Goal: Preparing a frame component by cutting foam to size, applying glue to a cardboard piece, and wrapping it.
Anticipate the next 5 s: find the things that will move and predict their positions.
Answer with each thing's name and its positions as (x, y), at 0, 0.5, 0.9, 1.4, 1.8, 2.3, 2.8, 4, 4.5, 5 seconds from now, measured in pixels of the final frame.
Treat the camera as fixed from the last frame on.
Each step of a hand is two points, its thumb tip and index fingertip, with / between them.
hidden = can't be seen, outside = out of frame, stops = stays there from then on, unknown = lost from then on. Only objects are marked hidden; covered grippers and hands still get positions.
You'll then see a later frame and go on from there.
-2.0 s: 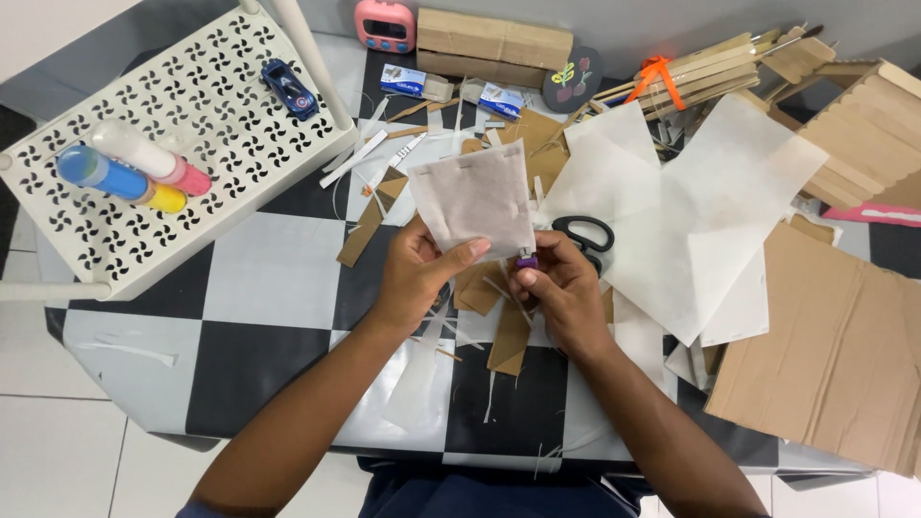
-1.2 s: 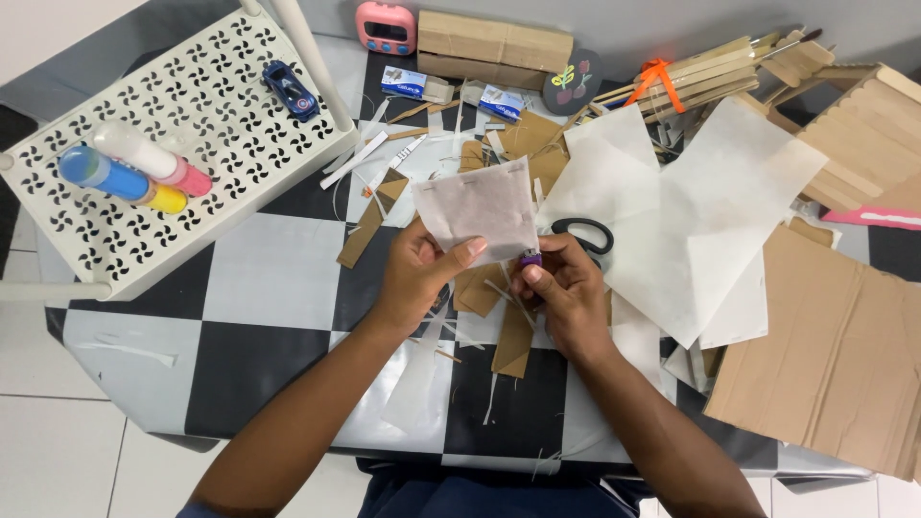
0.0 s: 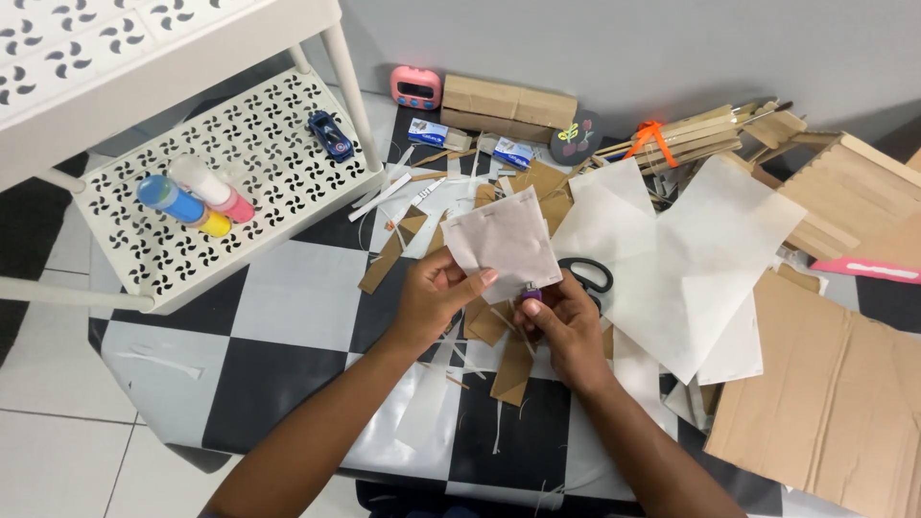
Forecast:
white foam-wrapped cardboard piece: (502, 243) (496, 239) (502, 244) (504, 249) (502, 250) (476, 219) (460, 214) (474, 201) (475, 201) (451, 200)
small purple stapler: (530, 299) (521, 308) (511, 312) (510, 310) (513, 308) (540, 283) (496, 330) (491, 342) (499, 336) (499, 336)
black-handled scissors: (574, 273) (574, 273) (574, 273) (574, 273) (574, 273) (574, 273) (574, 273) (574, 273) (557, 274) (556, 265)
left hand: (499, 276)/(489, 251) (496, 271)/(483, 252) (508, 278)/(487, 275) (506, 281)/(491, 272) (479, 254)/(479, 255) (460, 241)/(436, 225) (461, 245)/(434, 206) (456, 229)/(462, 229) (471, 238)/(447, 203) (464, 237)/(447, 216)
right hand: (526, 301)/(525, 278) (510, 312)/(518, 285) (504, 323)/(511, 292) (500, 317)/(509, 293) (502, 310)/(514, 312) (535, 296)/(532, 269) (476, 342)/(476, 304) (468, 352)/(470, 321) (574, 296)/(568, 265) (547, 291)/(552, 261)

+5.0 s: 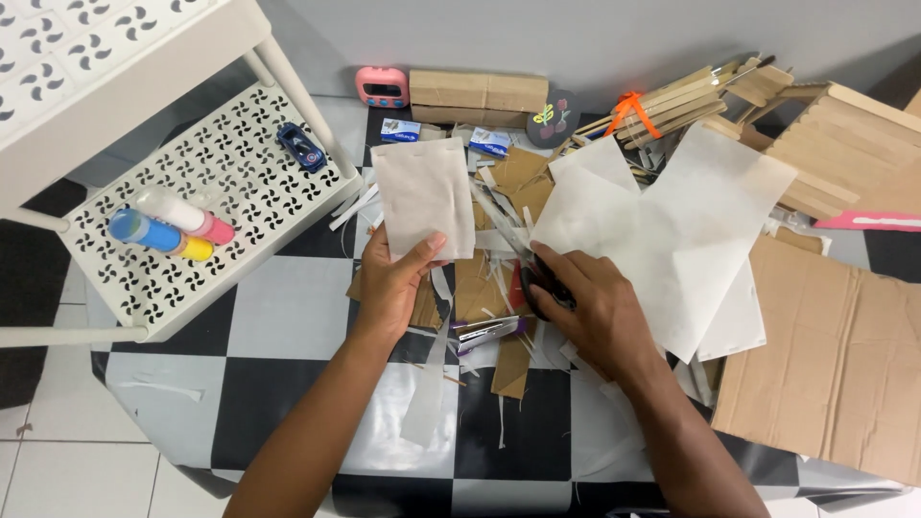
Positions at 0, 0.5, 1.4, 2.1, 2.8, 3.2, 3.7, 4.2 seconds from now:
white foam-wrapped cardboard piece: (424, 200) (403, 195) (399, 195) (403, 200) (423, 208) (440, 216) (456, 225) (475, 236)
black-handled scissors: (527, 259) (521, 260) (494, 277) (488, 277) (494, 277) (498, 276) (508, 273) (520, 270)
left hand: (440, 237)/(423, 216) (424, 226)/(421, 212) (419, 234)/(418, 206) (426, 234)/(425, 208) (445, 247)/(446, 224) (447, 248)/(451, 226) (470, 257)/(468, 233) (481, 274)/(484, 262)
right hand: (532, 282)/(534, 251) (503, 297)/(513, 244) (483, 336)/(498, 264) (483, 337)/(496, 265) (485, 329)/(500, 260) (483, 326)/(500, 256) (490, 324)/(509, 253) (497, 317)/(525, 245)

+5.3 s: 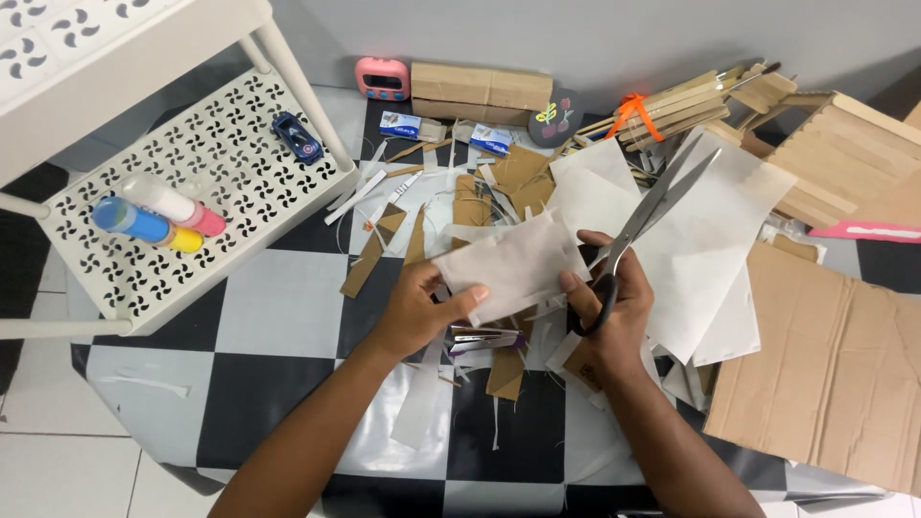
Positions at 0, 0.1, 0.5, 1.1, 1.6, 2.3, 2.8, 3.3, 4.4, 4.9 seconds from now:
white foam-wrapped cardboard piece: (512, 266) (505, 253) (418, 204) (420, 207) (420, 209) (453, 230) (473, 245) (494, 258) (393, 219) (394, 221)
black-handled scissors: (616, 253) (607, 249) (527, 260) (515, 264) (517, 265) (532, 268) (544, 264) (589, 251) (501, 282) (501, 281)
left hand: (488, 295)/(485, 279) (488, 282)/(479, 258) (410, 225)/(397, 202) (414, 229)/(395, 192) (416, 229)/(402, 197) (448, 249)/(440, 224) (465, 263)/(459, 251) (465, 266)/(460, 248) (423, 248)/(402, 216) (422, 250)/(402, 220)
right hand: (568, 273)/(595, 234) (548, 274)/(573, 237) (498, 322)/(528, 240) (496, 325)/(517, 248) (499, 314)/(519, 253) (501, 306)/(530, 248) (512, 296)/(545, 243) (542, 277)/(565, 241) (488, 334)/(500, 264) (488, 334)/(500, 264)

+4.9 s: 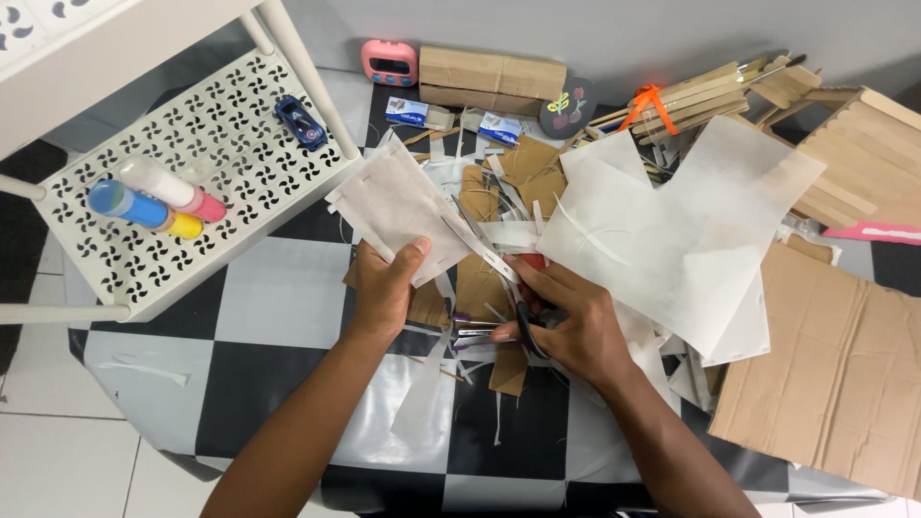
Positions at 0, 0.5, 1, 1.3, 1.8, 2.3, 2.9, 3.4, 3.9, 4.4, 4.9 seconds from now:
white foam-wrapped cardboard piece: (400, 211) (401, 210) (418, 217) (441, 230) (456, 242) (474, 255) (499, 284) (509, 280) (446, 213) (429, 202) (429, 203)
black-handled scissors: (509, 276) (512, 276) (515, 274) (518, 276) (521, 276) (525, 277) (597, 250) (590, 250) (547, 260) (522, 262) (522, 262)
left hand: (429, 243)/(409, 210) (433, 242)/(411, 212) (448, 250)/(436, 226) (459, 264)/(455, 244) (466, 285)/(466, 268) (485, 284)/(487, 273) (495, 314)/(488, 305) (493, 312)/(488, 299) (419, 216)/(416, 205) (405, 202)/(400, 197) (407, 204)/(401, 198)
right hand: (494, 331)/(508, 259) (499, 321)/(511, 258) (498, 320)/(515, 262) (498, 318)/(517, 260) (493, 316)/(519, 261) (492, 320)/(519, 256) (541, 281)/(566, 238) (540, 284)/(566, 243) (510, 311)/(538, 240) (499, 321)/(523, 246) (498, 317)/(524, 242)

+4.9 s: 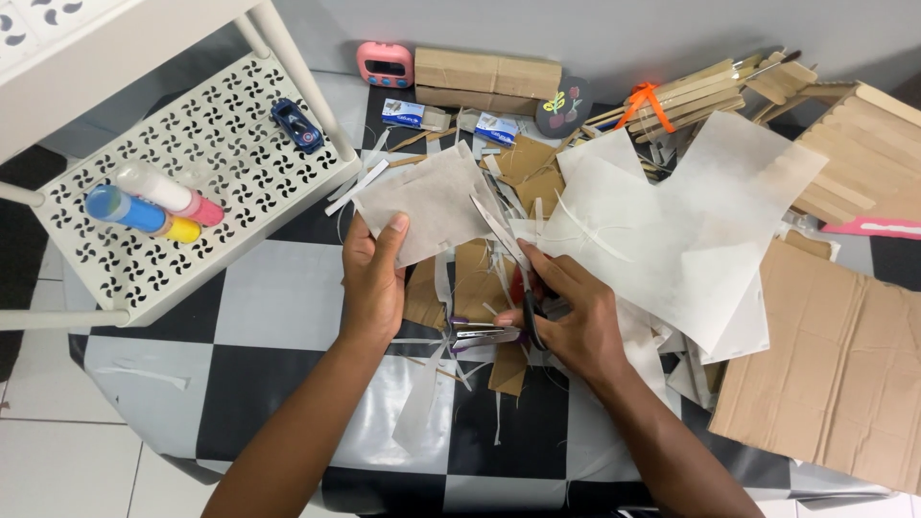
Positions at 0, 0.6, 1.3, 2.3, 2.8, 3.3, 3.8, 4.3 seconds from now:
white foam-wrapped cardboard piece: (424, 204) (432, 208) (463, 229) (482, 257) (417, 216) (443, 238) (473, 244) (495, 261)
black-handled scissors: (520, 262) (528, 259) (541, 259) (573, 253) (523, 264) (515, 269) (525, 298) (528, 297)
left hand: (403, 206)/(397, 199) (413, 210)/(407, 202) (441, 232)/(435, 228) (459, 254)/(455, 244) (417, 222)/(406, 202) (441, 241)/(435, 217) (455, 259)/(451, 250) (479, 267)/(477, 260)
right hand: (496, 317)/(521, 242) (501, 307)/(528, 248) (513, 295)/(543, 245) (523, 287)/(550, 245) (509, 302)/(535, 268) (512, 299)/(527, 273) (525, 293)/(508, 276) (512, 292)/(520, 295)

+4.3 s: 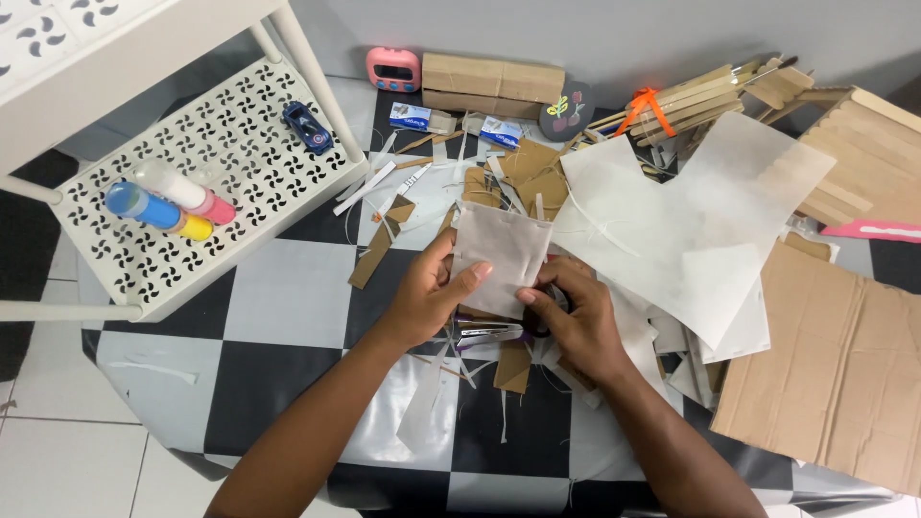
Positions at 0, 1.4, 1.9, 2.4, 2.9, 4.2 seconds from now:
white foam-wrapped cardboard piece: (499, 259) (489, 240) (488, 238) (487, 236) (481, 234) (419, 203)
left hand: (485, 264)/(482, 257) (486, 255)/(478, 249) (488, 251)/(480, 244) (487, 250)/(480, 243) (477, 242)/(474, 235) (409, 224)/(413, 201)
right hand: (516, 289)/(524, 292) (500, 290)/(518, 270) (502, 287)/(515, 272) (503, 286)/(515, 270) (498, 305)/(512, 268) (548, 279)/(545, 269)

